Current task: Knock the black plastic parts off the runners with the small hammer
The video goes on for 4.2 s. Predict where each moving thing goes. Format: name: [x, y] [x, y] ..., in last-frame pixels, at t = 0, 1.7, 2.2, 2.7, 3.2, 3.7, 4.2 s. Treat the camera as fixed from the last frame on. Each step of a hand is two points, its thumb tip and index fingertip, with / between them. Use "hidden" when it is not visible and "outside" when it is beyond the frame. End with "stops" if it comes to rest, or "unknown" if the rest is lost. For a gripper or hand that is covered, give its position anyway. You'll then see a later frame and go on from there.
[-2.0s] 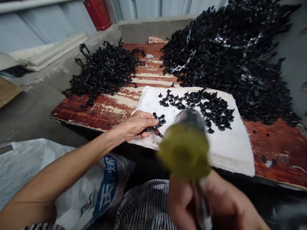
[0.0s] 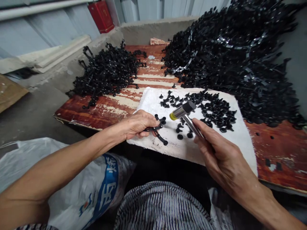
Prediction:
small hammer with yellow tip: [201, 137] hidden [213, 136] [209, 142] [208, 141] [209, 139] [205, 138]
black plastic runner: [154, 130] [146, 123] [156, 122] stops
left hand: [160, 125]/[157, 130] [154, 120]/[149, 123] [161, 118]/[158, 119] [164, 118]/[160, 117] stops

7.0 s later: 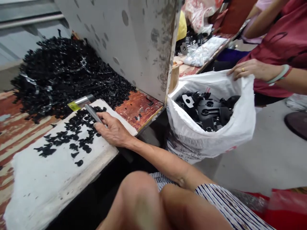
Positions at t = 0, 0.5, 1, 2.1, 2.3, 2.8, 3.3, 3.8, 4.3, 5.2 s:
small hammer with yellow tip: [102, 125] [102, 125] [102, 125] [98, 133] [98, 132] [101, 129] [101, 125] [103, 123] stops
bunch of small black plastic parts: [72, 131] [72, 131] [72, 131] [72, 131] [72, 131] [67, 130] [62, 129] [82, 132] [73, 128] [75, 131]

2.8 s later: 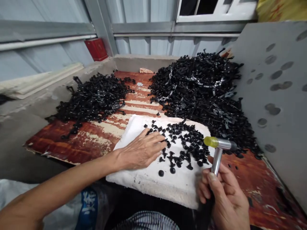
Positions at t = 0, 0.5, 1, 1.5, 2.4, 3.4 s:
small hammer with yellow tip: [213, 177] [220, 176] [224, 177] [222, 177] [220, 177] [218, 175]
left hand: [157, 152]/[165, 146] [169, 148]/[175, 148] [201, 146]/[204, 140] [175, 180]/[188, 161] [138, 179]/[144, 160] [139, 151]/[142, 132]
right hand: [210, 169]/[209, 163] [218, 167]/[218, 164] [225, 169]/[220, 161] [220, 169]/[220, 161] [213, 171]/[215, 161] [213, 171]/[214, 158]

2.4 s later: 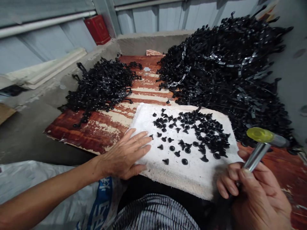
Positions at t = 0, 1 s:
left hand: [147, 168]/[153, 149] [147, 141]/[151, 120]

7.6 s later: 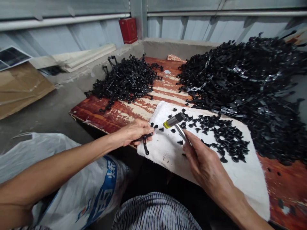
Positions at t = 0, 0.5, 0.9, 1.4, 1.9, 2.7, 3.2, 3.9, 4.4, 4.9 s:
small hammer with yellow tip: [189, 144] [192, 145] [205, 158] [206, 163] [205, 163] [198, 143] [194, 138] [187, 139] [191, 135] [190, 136]
black plastic runner: [144, 138] [145, 139] [151, 138] [152, 138] [152, 138] [154, 140] [154, 140] [153, 140] [150, 136] [149, 135]
left hand: [157, 130]/[152, 135] [155, 130]/[152, 135] [161, 129]/[157, 136] [162, 129]/[158, 137] [162, 130]/[158, 137] [162, 132]/[158, 137] [162, 133]/[159, 138] [163, 132]/[159, 139] [161, 131]/[157, 135] [162, 132]/[155, 135]
right hand: [185, 146]/[179, 133] [196, 151]/[185, 134] [204, 162]/[198, 143] [205, 168]/[199, 149] [204, 167]/[197, 148] [201, 150]/[189, 127] [200, 148]/[188, 125] [194, 146]/[179, 129] [197, 144]/[182, 125] [198, 150]/[185, 125]

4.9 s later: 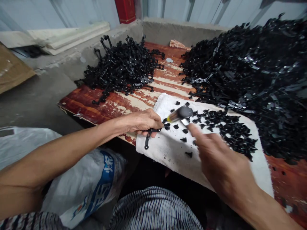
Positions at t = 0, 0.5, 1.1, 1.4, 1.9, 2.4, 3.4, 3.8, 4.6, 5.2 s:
small hammer with yellow tip: [198, 135] [192, 141] [217, 144] [208, 147] [195, 150] [195, 150] [193, 149] [192, 148] [190, 144] [190, 144]
black plastic runner: [149, 132] [150, 133] [146, 128] [149, 133] [155, 137] [159, 143] [160, 145] [163, 146] stops
left hand: [163, 129]/[156, 133] [164, 130]/[155, 134] [167, 123]/[157, 128] [170, 128]/[160, 135] [178, 134]/[168, 140] [181, 136]/[172, 145] [177, 134]/[173, 145] [176, 133]/[173, 146] [176, 136]/[172, 148] [178, 137]/[171, 149]
right hand: [206, 150]/[194, 123] [203, 150]/[190, 127] [204, 130]/[197, 135] [194, 127]/[190, 136] [188, 127]/[183, 135] [183, 136]/[184, 133] [179, 136]/[182, 133] [178, 135]/[182, 132] [177, 135]/[179, 132] [178, 137]/[180, 133]

